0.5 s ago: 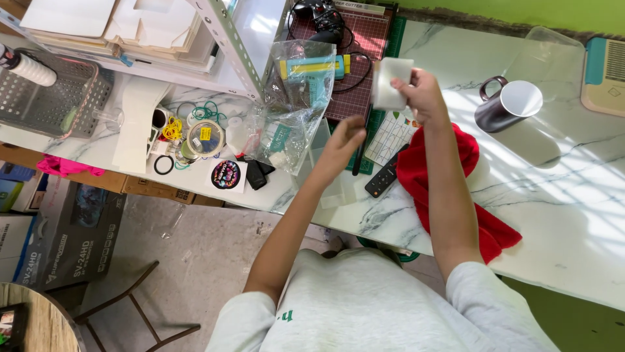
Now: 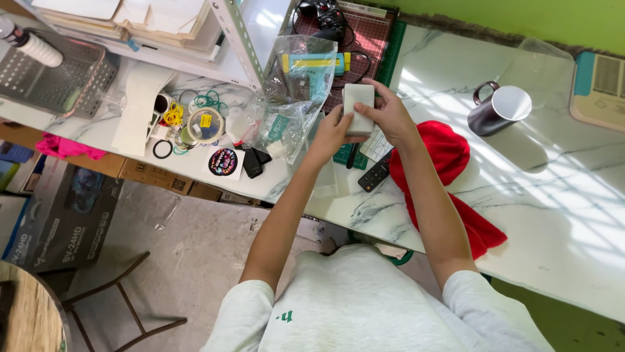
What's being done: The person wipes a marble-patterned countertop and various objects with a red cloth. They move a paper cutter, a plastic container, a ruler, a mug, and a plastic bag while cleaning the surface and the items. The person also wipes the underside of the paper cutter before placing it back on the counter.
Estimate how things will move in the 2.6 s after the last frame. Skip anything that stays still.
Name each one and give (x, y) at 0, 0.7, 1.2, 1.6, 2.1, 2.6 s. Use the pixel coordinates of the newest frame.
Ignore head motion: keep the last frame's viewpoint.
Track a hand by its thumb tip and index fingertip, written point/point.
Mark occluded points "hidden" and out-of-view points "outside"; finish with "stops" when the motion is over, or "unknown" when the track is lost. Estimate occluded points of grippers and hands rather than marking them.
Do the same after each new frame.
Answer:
small white translucent plastic box: (358, 108) (362, 106) (361, 98) (354, 94) (320, 45) (301, 29)
left hand: (350, 112)/(354, 105) (350, 94)/(349, 94) (352, 79)/(347, 95) (344, 76)/(346, 88) (295, 69)/(295, 69) (266, 78)/(264, 70)
right hand: (356, 105)/(362, 81) (360, 97)/(369, 72) (360, 90)/(366, 72) (351, 88)/(354, 76) (316, 42)/(327, 25) (286, 32)/(296, 21)

